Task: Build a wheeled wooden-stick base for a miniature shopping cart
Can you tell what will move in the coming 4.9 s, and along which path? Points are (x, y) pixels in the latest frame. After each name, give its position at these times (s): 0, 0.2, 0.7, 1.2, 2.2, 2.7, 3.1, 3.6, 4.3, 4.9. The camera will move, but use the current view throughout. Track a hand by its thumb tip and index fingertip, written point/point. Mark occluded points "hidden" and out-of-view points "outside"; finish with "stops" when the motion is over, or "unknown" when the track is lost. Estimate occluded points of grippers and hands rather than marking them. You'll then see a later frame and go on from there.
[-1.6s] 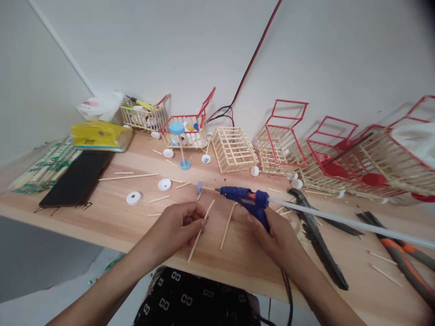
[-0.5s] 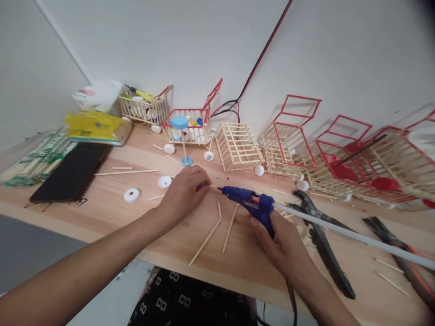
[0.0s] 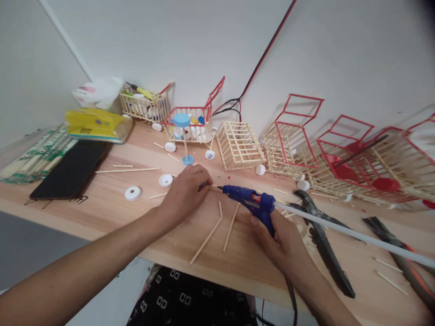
right hand: (252, 218)/(251, 215) (254, 219)/(252, 216) (254, 219)/(251, 212) (253, 219)/(253, 218) (254, 220)/(251, 214) (253, 221)/(253, 219) (253, 219)/(255, 222) (253, 220)/(251, 215) (254, 219)/(256, 223) (253, 220)/(249, 210)

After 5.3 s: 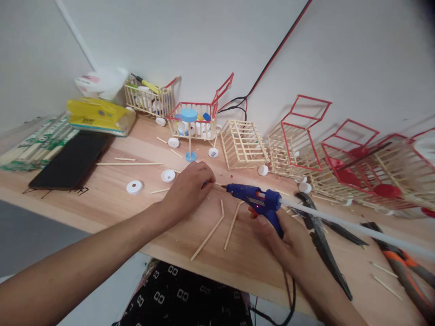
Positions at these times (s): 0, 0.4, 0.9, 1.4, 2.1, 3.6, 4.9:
right hand: (259, 218)/(253, 212) (265, 209)/(253, 205) (268, 207)/(257, 211) (266, 208)/(256, 211) stops

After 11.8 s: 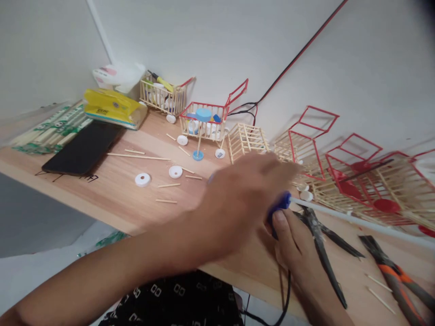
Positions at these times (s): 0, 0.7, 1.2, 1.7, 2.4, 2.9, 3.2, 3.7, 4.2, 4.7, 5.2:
blue hot glue gun: (280, 203) (262, 196) (261, 196) (261, 197) (262, 196) (274, 196) (278, 194) (271, 194) stops
wooden axle with blue wheels: hidden (224, 185) (225, 186) (225, 185) (226, 185) (230, 186) (233, 187) (231, 184) stops
left hand: (284, 179)/(292, 179) (214, 180)/(221, 181) (215, 181)/(220, 184) stops
right hand: (274, 213)/(260, 213) (271, 213)/(259, 214) (269, 214)/(258, 210) (268, 215)/(258, 210) (270, 213)/(259, 214) (269, 216)/(263, 215) (270, 213)/(263, 210) (265, 212)/(264, 226) (263, 215)/(266, 229) (264, 214)/(267, 230) (266, 214)/(264, 225)

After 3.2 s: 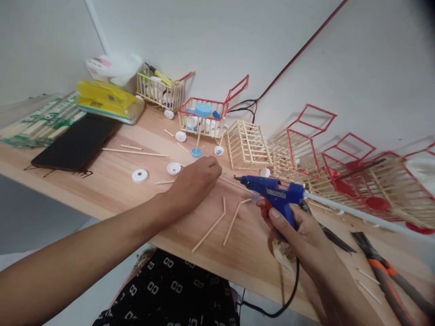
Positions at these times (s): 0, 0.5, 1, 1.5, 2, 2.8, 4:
blue hot glue gun: (276, 191) (269, 191) (267, 193) (268, 194) (268, 193) (268, 193) (264, 194)
right hand: (268, 210)/(260, 207) (263, 209)/(262, 222) (261, 211)/(264, 225) (262, 211)/(265, 227) (264, 211)/(262, 222) (263, 212)/(263, 221) (259, 212)/(257, 212)

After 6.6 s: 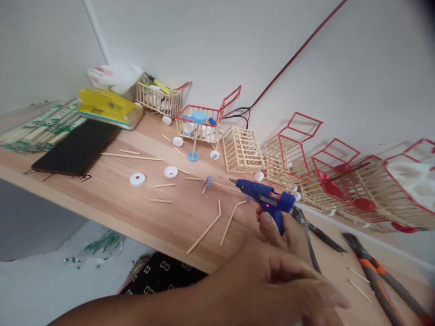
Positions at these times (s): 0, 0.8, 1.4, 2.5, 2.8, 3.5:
blue hot glue gun: (268, 197) (260, 193) (259, 195) (261, 195) (267, 192) (275, 194)
left hand: (345, 290)/(358, 325) (208, 185)/(217, 181) (210, 185)/(219, 182) (209, 185)/(219, 182) (209, 186)/(218, 181) (207, 187)/(215, 179)
right hand: (264, 226)/(260, 220) (257, 211)/(254, 216) (254, 212)/(254, 215) (258, 213)/(257, 220) (266, 206)/(257, 216) (281, 206)/(275, 211)

